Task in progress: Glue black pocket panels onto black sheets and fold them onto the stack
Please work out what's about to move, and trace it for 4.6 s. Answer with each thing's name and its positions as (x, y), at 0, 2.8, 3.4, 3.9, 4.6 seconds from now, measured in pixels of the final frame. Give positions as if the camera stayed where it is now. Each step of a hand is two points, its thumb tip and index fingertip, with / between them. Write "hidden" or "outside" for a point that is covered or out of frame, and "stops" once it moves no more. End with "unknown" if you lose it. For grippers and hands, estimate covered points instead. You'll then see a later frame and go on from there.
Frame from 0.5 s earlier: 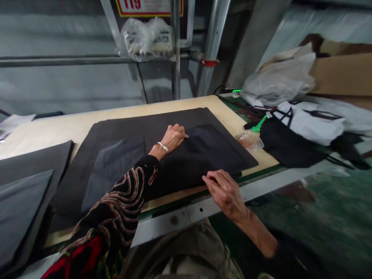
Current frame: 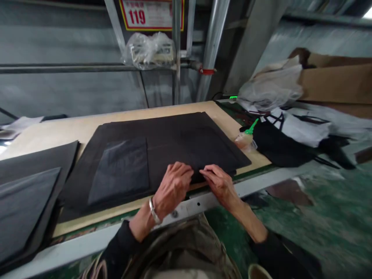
black pocket panel: (205, 153) (207, 159) stops
left hand: (189, 175)/(194, 173) (212, 144)/(211, 137) (210, 144)/(211, 137) (199, 130)/(198, 127) (200, 129)/(201, 127)

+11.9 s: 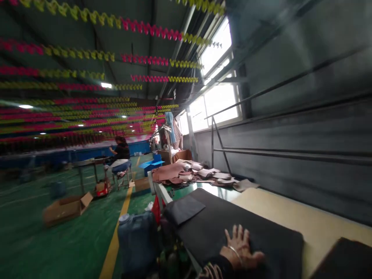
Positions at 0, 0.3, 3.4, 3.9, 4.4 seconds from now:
large black sheet: (232, 229) (225, 233) stops
left hand: (266, 255)/(249, 229) outside/(324, 260) unknown

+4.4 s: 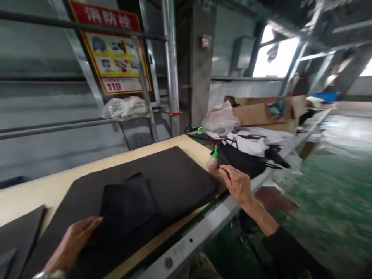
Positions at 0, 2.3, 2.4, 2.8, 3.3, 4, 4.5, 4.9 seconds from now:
glue bottle with green nozzle: (214, 164) (178, 165) (165, 169) (128, 182) (103, 192) (114, 187) (123, 184) (114, 188)
black pocket panel: (127, 208) (170, 196) stops
left hand: (104, 217)/(101, 228) (99, 215)/(98, 207) (99, 215)/(97, 207) (99, 214)/(98, 205) (97, 215)/(96, 209) stops
right hand: (220, 170)/(218, 168) (177, 167)/(179, 158) (165, 171)/(168, 164) (126, 189)/(130, 173) (106, 195)/(96, 187) (116, 190)/(107, 186) (124, 186)/(117, 183) (115, 191)/(108, 188)

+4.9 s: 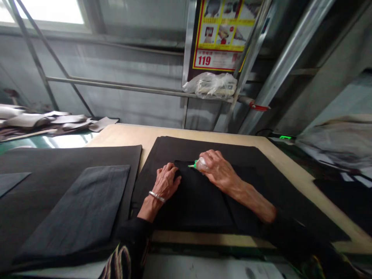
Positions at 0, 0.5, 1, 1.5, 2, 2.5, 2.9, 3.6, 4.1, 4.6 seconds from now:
glue bottle with green nozzle: (203, 164) (201, 163) (218, 165) (225, 166) (222, 162) (272, 175) (319, 187) (285, 175) (264, 176) (285, 178)
left hand: (179, 177)/(180, 171) (179, 176)/(180, 171) (180, 177)/(179, 171) (180, 177)/(179, 171) (180, 177)/(178, 169) (177, 173)/(175, 169) (221, 180)/(222, 175) (226, 184)/(228, 181) stops
right hand: (203, 167)/(199, 161) (199, 167)/(195, 160) (216, 169)/(212, 161) (219, 171)/(216, 163) (212, 167)/(217, 156) unknown

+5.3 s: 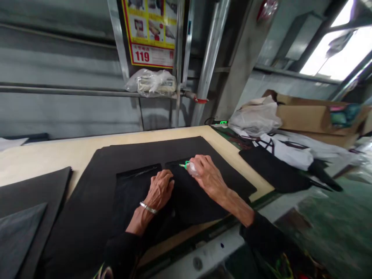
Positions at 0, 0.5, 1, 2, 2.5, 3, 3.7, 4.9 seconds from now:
glue bottle with green nozzle: (192, 167) (183, 168) (206, 166) (248, 151) (245, 155) (241, 160) stops
left hand: (172, 181)/(175, 178) (172, 180)/(175, 179) (172, 180)/(175, 178) (172, 182)/(174, 180) (174, 183)/(174, 180) (183, 214)/(178, 205) (165, 217)/(169, 217) (152, 232)/(157, 230)
right hand: (197, 171)/(190, 164) (189, 171)/(182, 164) (212, 167)/(205, 161) (251, 149)/(251, 151) unknown

